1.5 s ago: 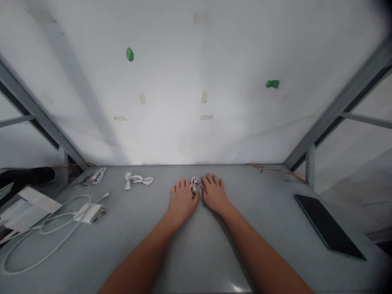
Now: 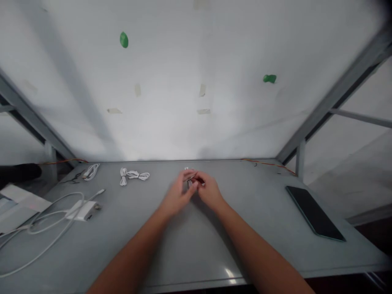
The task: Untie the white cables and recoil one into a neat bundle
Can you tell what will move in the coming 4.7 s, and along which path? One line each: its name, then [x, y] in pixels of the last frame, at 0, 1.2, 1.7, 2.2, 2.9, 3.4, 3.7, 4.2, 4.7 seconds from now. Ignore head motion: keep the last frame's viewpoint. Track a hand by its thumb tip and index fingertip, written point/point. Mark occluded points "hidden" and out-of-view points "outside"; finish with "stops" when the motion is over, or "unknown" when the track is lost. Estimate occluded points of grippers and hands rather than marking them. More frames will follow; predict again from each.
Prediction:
white cable: [189, 179] [184, 185] [194, 180] [223, 167] [229, 165] stops
white cable: [138, 175] [138, 175] [138, 175] [136, 173] [193, 176] [194, 177] [189, 180] [176, 172] [198, 183]
black twist tie: [193, 180] [207, 187] [219, 192] [233, 197] stops
black twist tie: [139, 175] [139, 175] [139, 175] [158, 177] [192, 180] [194, 180] [194, 179] [226, 192] hidden
left hand: [196, 183]/[195, 171] [183, 179]/[188, 178] [192, 181]/[191, 182] [147, 171]/[141, 179] [192, 188]/[190, 190] [193, 190]/[190, 191] [194, 189]/[190, 192] [180, 171]/[176, 180] [197, 190]/[196, 196]
right hand: [194, 180]/[190, 182] [218, 190]/[215, 193] [194, 173]/[192, 181] [227, 170]/[228, 168] [192, 180]/[193, 180] [195, 181]/[195, 181] [196, 183]/[190, 187] [232, 189]/[231, 190] [195, 179]/[196, 181]

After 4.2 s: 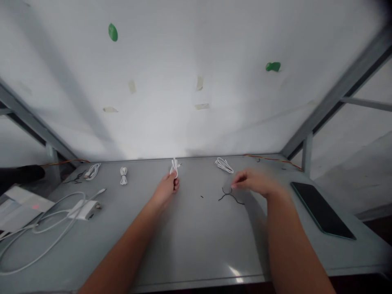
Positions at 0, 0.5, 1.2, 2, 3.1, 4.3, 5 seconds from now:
white cable: [175, 171] [198, 182] [219, 169] [223, 167] stops
white cable: [123, 176] [123, 176] [145, 172] [191, 176] [190, 175] [190, 176] [184, 175]
black twist tie: [226, 190] hidden hidden [239, 210] stops
black twist tie: [123, 176] [123, 176] [151, 176] [191, 176] [190, 176] [191, 177] [189, 179]
left hand: [178, 169]/[176, 178] [197, 188]/[196, 195] [148, 175]/[148, 176] [193, 177]/[193, 185] [192, 177]/[191, 186] [193, 177]/[190, 188] [190, 180]/[186, 187]
right hand: [232, 187]/[232, 188] [194, 178]/[196, 180] [217, 169]/[216, 169] [194, 179]/[194, 179] [194, 180]/[190, 180] [195, 178]/[195, 180] [195, 180]/[193, 183]

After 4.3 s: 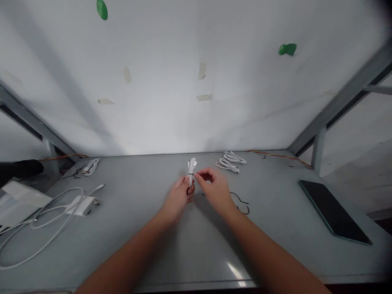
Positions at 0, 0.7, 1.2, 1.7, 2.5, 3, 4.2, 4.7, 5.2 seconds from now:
white cable: [191, 173] [182, 171] [179, 168] [183, 172] [190, 180] [194, 185] [172, 172] [167, 177] [189, 182]
black twist tie: [192, 174] [188, 176] [225, 182] [232, 187] [244, 195] stops
left hand: [193, 174]/[190, 185] [190, 177]/[186, 184] [185, 174]/[182, 180] unknown
right hand: [196, 175]/[196, 177] [196, 177]/[194, 180] [230, 181]/[231, 183] [215, 170]/[213, 172] [188, 177]/[192, 173] [189, 182]/[193, 180] unknown

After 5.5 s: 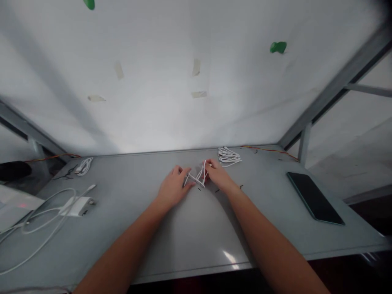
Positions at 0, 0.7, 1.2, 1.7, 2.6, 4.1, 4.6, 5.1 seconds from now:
white cable: [197, 177] [190, 180] [178, 176] [175, 171] [185, 170] [189, 174] [191, 172] [193, 175]
left hand: [193, 182]/[190, 172] [173, 169]/[175, 170] [138, 159]/[135, 161] [112, 153]/[119, 156] [184, 173]/[188, 174] [185, 170]/[188, 169] [183, 168]/[188, 169] [191, 171]/[193, 182]
right hand: [202, 162]/[202, 164] [204, 168]/[204, 172] [220, 154]/[224, 156] [228, 147]/[230, 149] [191, 174]/[190, 172] [191, 165]/[189, 173] [197, 165]/[194, 167] [196, 162]/[197, 173]

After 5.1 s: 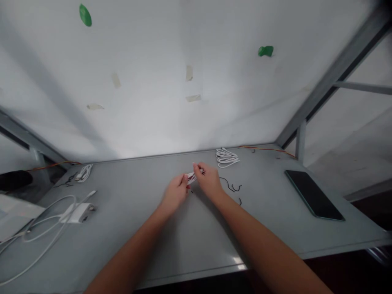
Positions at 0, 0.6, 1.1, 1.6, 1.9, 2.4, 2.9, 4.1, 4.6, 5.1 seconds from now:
white cable: [191, 177] [196, 178] [195, 179] [189, 176] [186, 173] [183, 166] [183, 167] [182, 171] [180, 177] [178, 179]
black twist tie: [236, 188] [236, 188] [236, 188] [236, 188] [238, 188] [193, 167] [184, 173] [180, 176] [181, 177] [183, 177]
left hand: [189, 173]/[192, 184] [195, 183]/[194, 183] [196, 178]/[195, 191] [189, 173]/[189, 182] [186, 172]/[188, 181] [182, 167]/[186, 173] [180, 167]/[178, 168] [181, 173]/[180, 176] [180, 177]/[184, 177] unknown
right hand: [194, 164]/[195, 175] [199, 169]/[197, 179] [196, 169]/[195, 179] [244, 190]/[242, 183] [242, 188]/[244, 189] [195, 166]/[199, 163] [184, 171]/[192, 170] [186, 178]/[178, 181] stops

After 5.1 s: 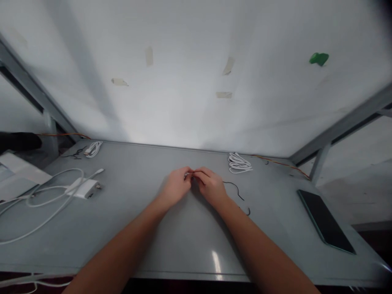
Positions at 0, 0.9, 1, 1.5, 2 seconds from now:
white cable: [189, 175] [198, 170] [199, 171] [205, 167] [200, 168]
right hand: [197, 176]/[190, 177] [201, 175]/[198, 178] [201, 175]/[199, 179] [202, 175]/[205, 173] [206, 168]/[204, 177]

